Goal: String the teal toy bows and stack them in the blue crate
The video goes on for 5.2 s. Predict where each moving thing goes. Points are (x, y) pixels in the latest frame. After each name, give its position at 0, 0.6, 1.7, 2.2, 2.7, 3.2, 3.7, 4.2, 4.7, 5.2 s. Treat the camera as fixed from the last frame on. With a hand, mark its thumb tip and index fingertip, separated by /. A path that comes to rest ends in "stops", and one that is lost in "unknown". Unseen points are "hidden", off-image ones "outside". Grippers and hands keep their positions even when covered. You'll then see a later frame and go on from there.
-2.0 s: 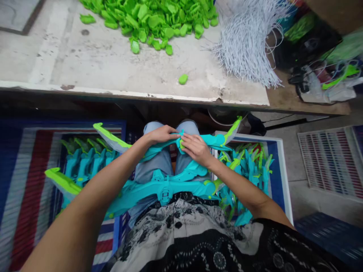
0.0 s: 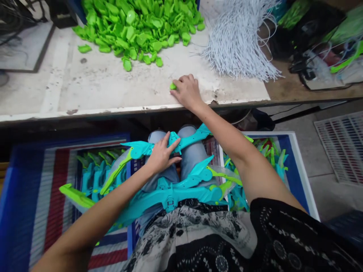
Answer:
green plastic cap: (173, 87) (177, 141) (172, 142) (173, 141) (174, 141) (174, 140) (174, 140) (177, 140) hidden hidden
white string: hidden hidden hidden hidden (260, 123) (252, 120) (247, 123) (197, 153) (194, 178) (141, 162)
left hand: (178, 155)/(179, 139) (177, 133)/(177, 136) (178, 138)/(174, 132) (175, 130)/(171, 125) (234, 155)/(233, 156) (241, 152)/(242, 152) (236, 153)/(230, 152) (140, 156)/(142, 160) (143, 178)/(148, 176) (68, 146)/(76, 147)
right hand: (168, 87)/(173, 84) (177, 145)/(175, 142) (226, 84)/(221, 85) (245, 78)/(246, 78) (258, 155)/(257, 155) (251, 151)/(248, 152) (244, 151)/(249, 144) (242, 144)/(247, 133) (160, 150)/(148, 143) (166, 147)/(158, 141)

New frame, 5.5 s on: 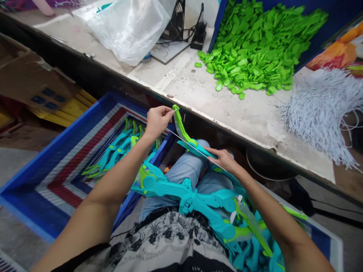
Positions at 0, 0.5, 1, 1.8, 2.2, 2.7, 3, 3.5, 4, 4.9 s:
teal toy bow with green tips: (218, 160) (219, 161) (219, 161) (210, 172) (200, 173) (206, 173) (212, 170) (216, 171) (220, 177) (221, 159)
white string: (199, 151) (199, 151) (199, 150) (184, 160) (165, 120) (203, 177) (219, 179) (227, 180) (241, 192) (252, 161)
left hand: (173, 112)/(174, 114) (175, 111)/(175, 113) (177, 111)/(175, 107) (166, 126)/(166, 125) (161, 136)/(166, 136) (152, 121)/(154, 121) (156, 121)/(158, 122) (156, 122)/(158, 124) (165, 128)/(164, 129) (206, 153)/(216, 144)
right hand: (208, 158)/(203, 148) (208, 158)/(203, 148) (208, 158)/(202, 148) (166, 125)/(168, 127) (184, 91)/(186, 97) (156, 131)/(156, 132) (159, 122)/(159, 123) (159, 124)/(155, 121) (167, 125)/(165, 128) (218, 167)/(222, 151)

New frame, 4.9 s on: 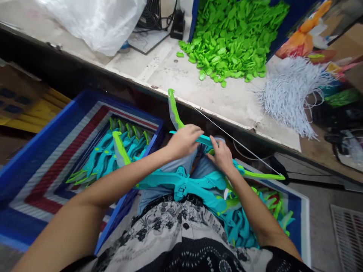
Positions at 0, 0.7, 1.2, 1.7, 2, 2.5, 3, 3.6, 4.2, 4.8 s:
teal toy bow with green tips: (209, 144) (54, 163) (131, 166) (135, 161) (135, 161) (135, 161) (135, 161) hidden hidden hidden
teal toy bow with green tips: (181, 186) (181, 180) (183, 182) (183, 177) (196, 154) (214, 150) (201, 146) (209, 145) stops
green plastic cap: hidden (58, 162) (133, 166) (135, 162) (135, 162) hidden hidden hidden hidden hidden
green plastic cap: hidden hidden hidden hidden hidden (226, 83) (226, 83) (232, 102) (215, 144) (211, 150)
white string: (235, 141) (33, 132) (110, 173) hidden hidden hidden hidden hidden hidden hidden
left hand: (195, 138)/(203, 128) (58, 167)/(43, 160) (130, 170)/(127, 166) (130, 169)/(129, 168) (103, 143)/(100, 135) (201, 189)/(208, 177) (202, 153)/(204, 139) (212, 148)/(210, 138) (214, 140)/(208, 144) (214, 147)/(210, 143)
right hand: (208, 152)/(210, 137) (182, 175)/(181, 164) (182, 183)/(183, 167) (184, 180)/(184, 167) (196, 154)/(194, 145) (214, 150)/(211, 138) (225, 94)/(224, 89) (236, 98)/(235, 101) (212, 146)/(211, 141) (207, 153)/(212, 141)

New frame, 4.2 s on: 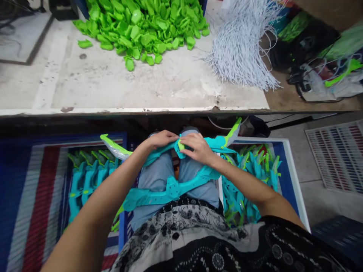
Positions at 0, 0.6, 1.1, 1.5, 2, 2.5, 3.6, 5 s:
teal toy bow with green tips: (179, 144) (182, 144) (181, 146) (181, 146) (176, 138) (178, 151) (179, 151) (181, 152)
green plastic cap: hidden hidden hidden hidden hidden hidden (184, 93) (181, 150)
left hand: (181, 138)/(179, 142) (184, 146)/(181, 140) (183, 147)/(180, 140) (181, 149)/(179, 139) (177, 139)/(173, 133) (183, 149)/(177, 144) (184, 150)/(178, 146) (183, 147)/(184, 147)
right hand: (179, 148)/(177, 141) (180, 153)/(182, 137) (180, 153)/(181, 138) (174, 113)/(176, 114) (169, 26)/(176, 22) (159, 69)/(158, 64) (184, 94)/(183, 91) (180, 156)/(177, 143)

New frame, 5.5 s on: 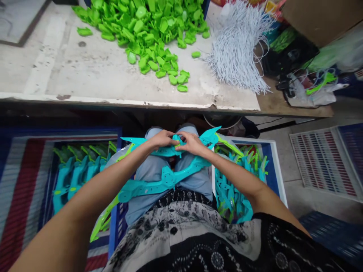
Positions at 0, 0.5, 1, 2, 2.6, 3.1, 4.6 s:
teal toy bow with green tips: (167, 179) (167, 179) (177, 173) (177, 175) (177, 173) (177, 171) (180, 173)
green plastic cap: (182, 88) (188, 86) (197, 97) (178, 178) (177, 176) (179, 172) hidden
green plastic cap: hidden hidden hidden hidden hidden (174, 80) (180, 180)
left hand: (179, 144)/(178, 143) (175, 143)/(174, 138) (178, 173)/(175, 161) (181, 170)/(180, 167) (179, 171)/(177, 162) (175, 184)/(178, 164) (180, 175)/(180, 174)
right hand: (175, 151)/(175, 135) (186, 87)/(183, 87) (196, 96)/(197, 90) (180, 181)/(176, 173) (177, 180)/(172, 163) (176, 75)/(176, 78) (184, 185)/(177, 183)

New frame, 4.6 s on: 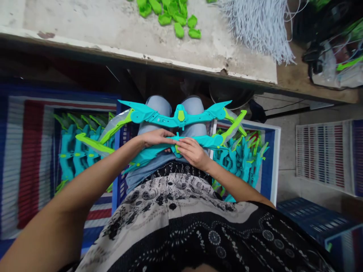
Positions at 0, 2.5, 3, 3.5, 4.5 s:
green plastic cap: (178, 149) (176, 142) stops
left hand: (177, 143)/(178, 144) (177, 143)/(184, 136) (177, 141)/(183, 133) (177, 141)/(182, 134) (226, 157)/(224, 157)
right hand: (181, 154)/(174, 151) (269, 42)/(267, 39) (254, 32)/(257, 31) unknown

